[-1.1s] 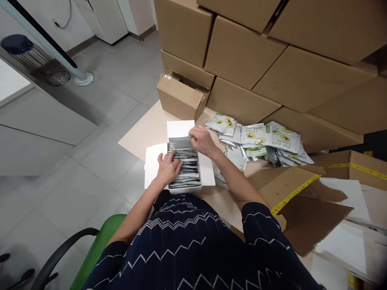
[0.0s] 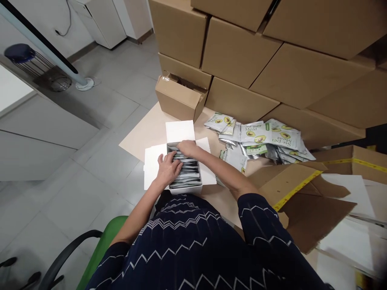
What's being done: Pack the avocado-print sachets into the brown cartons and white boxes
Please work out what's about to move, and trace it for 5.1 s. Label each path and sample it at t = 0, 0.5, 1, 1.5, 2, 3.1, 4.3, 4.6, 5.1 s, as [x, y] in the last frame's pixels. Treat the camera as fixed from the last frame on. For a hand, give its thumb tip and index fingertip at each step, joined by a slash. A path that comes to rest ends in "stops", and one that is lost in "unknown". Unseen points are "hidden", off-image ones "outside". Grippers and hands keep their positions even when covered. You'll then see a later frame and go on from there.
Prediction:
white product box: [183, 166] [183, 163] [183, 157] [182, 155] [180, 154] [181, 153] [182, 154] [181, 154] [179, 151]
left hand: [181, 163]/[180, 163] [191, 188]/[191, 184] [164, 170]/[167, 166] [157, 178]/[157, 178] [157, 167]/[158, 165] [170, 176]/[173, 165] [172, 157]/[156, 139] [161, 160]/[166, 154] [168, 166]/[166, 150]
right hand: [182, 150]/[180, 151] [189, 134]/[190, 129] [207, 151]/[206, 151] [213, 154]/[211, 151] [195, 159]/[193, 152] [199, 169]/[196, 164] [208, 138]/[197, 136] [199, 151]/[196, 147] [195, 153]/[198, 138]

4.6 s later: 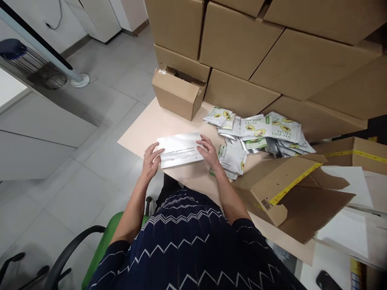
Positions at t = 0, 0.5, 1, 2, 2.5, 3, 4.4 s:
white product box: [180, 150] [178, 147] [165, 112] [169, 108] [168, 109] stops
brown carton with yellow tape: [293, 192] [293, 192] [293, 192] [293, 192] [294, 189] [298, 134] [199, 142]
left hand: [160, 156]/[164, 150] [167, 162]/[164, 146] [161, 125]/[154, 107] [171, 122]/[169, 106] [173, 124]/[170, 107] [166, 133]/[170, 123] [192, 171]/[188, 172]
right hand: [198, 147]/[196, 142] [194, 148]/[197, 133] [173, 120]/[179, 109] [270, 197]/[293, 188] [260, 206]/[268, 207] [227, 177]/[221, 171] [223, 169]/[223, 165]

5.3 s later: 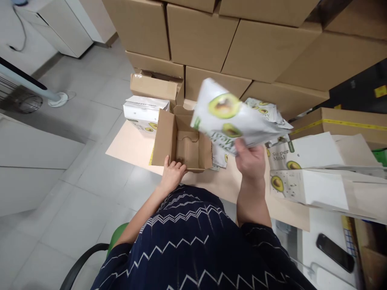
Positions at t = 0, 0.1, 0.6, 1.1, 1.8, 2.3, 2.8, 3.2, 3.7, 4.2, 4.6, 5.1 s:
avocado-print sachet: [233, 119] [196, 137] [189, 160] [188, 162] [196, 163] stops
avocado-print sachet: hidden hidden hidden hidden [222, 150] [219, 149] [220, 146] [240, 137] [180, 138] [194, 137] [187, 156] [192, 161]
left hand: [187, 170]/[184, 170] [188, 171]/[185, 171] [189, 171]/[184, 170] [189, 172]/[186, 164] [189, 169]/[186, 164] [188, 169]/[186, 166] [188, 171]/[185, 169] [188, 172]/[190, 163] [186, 170]/[190, 168] [185, 169]/[191, 166] [186, 170]/[190, 166] [190, 172]/[185, 162]
right hand: [236, 139]/[229, 131] [209, 147]/[204, 143] [194, 159]/[193, 162] [194, 163]/[193, 166] [231, 130]/[230, 129] [204, 162]/[213, 147] [221, 158]/[221, 148] [238, 144]/[241, 135] [185, 149]/[180, 141] [198, 141]/[197, 135] [191, 157]/[187, 158] [186, 159]/[186, 159]

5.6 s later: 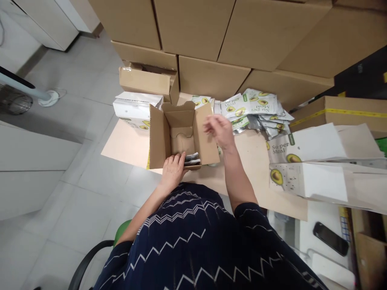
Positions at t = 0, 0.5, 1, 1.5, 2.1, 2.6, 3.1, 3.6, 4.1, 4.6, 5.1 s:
green and white spouted pouch: [216, 152] [216, 152] [220, 142] [227, 159] [179, 140] [181, 155] [199, 153] [205, 148] [205, 151] [201, 156] hidden
green and white spouted pouch: hidden hidden hidden hidden hidden hidden hidden [211, 137] [216, 152] [225, 160] [237, 119]
right hand: [206, 121]/[200, 119] [208, 168]/[206, 160] [211, 149]/[214, 142] [224, 154]/[224, 155] [179, 137]/[177, 136] [185, 155]/[184, 157] [184, 152]/[180, 153] [212, 140]/[213, 138] [211, 161]/[214, 152] [211, 155]/[210, 150] [248, 118]/[252, 97]

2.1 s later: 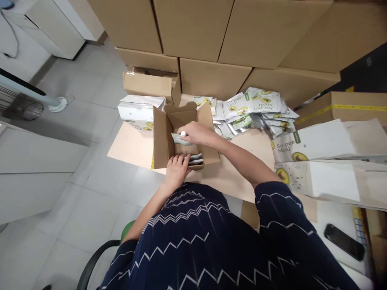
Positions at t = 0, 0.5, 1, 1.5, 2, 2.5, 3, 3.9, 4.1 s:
green and white spouted pouch: [181, 138] [184, 153] [199, 152] [205, 148] [204, 150] [200, 154] hidden hidden hidden
green and white spouted pouch: hidden hidden hidden [214, 137] [219, 151] [229, 159] [238, 117] [180, 148] [181, 149]
right hand: [182, 137]/[179, 136] [188, 155]/[187, 157] [186, 152]/[183, 153] [215, 140]/[216, 137] [214, 161]/[217, 152] [214, 154]/[212, 150] [249, 116]/[253, 95] [184, 148]/[180, 147] [179, 146]/[180, 149]

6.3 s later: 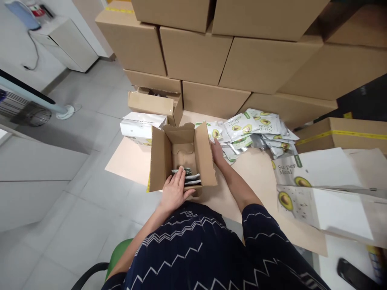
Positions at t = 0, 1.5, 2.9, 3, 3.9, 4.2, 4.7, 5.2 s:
avocado-print sachet: hidden [180, 153] [187, 166] [187, 165] [190, 166] [190, 168] hidden hidden
avocado-print sachet: hidden hidden hidden hidden hidden [223, 155] [230, 158] [235, 146]
left hand: [193, 189]/[185, 171] [194, 190]/[186, 171] [192, 177]/[182, 164] [192, 177]/[183, 163] [192, 178]/[185, 164] stops

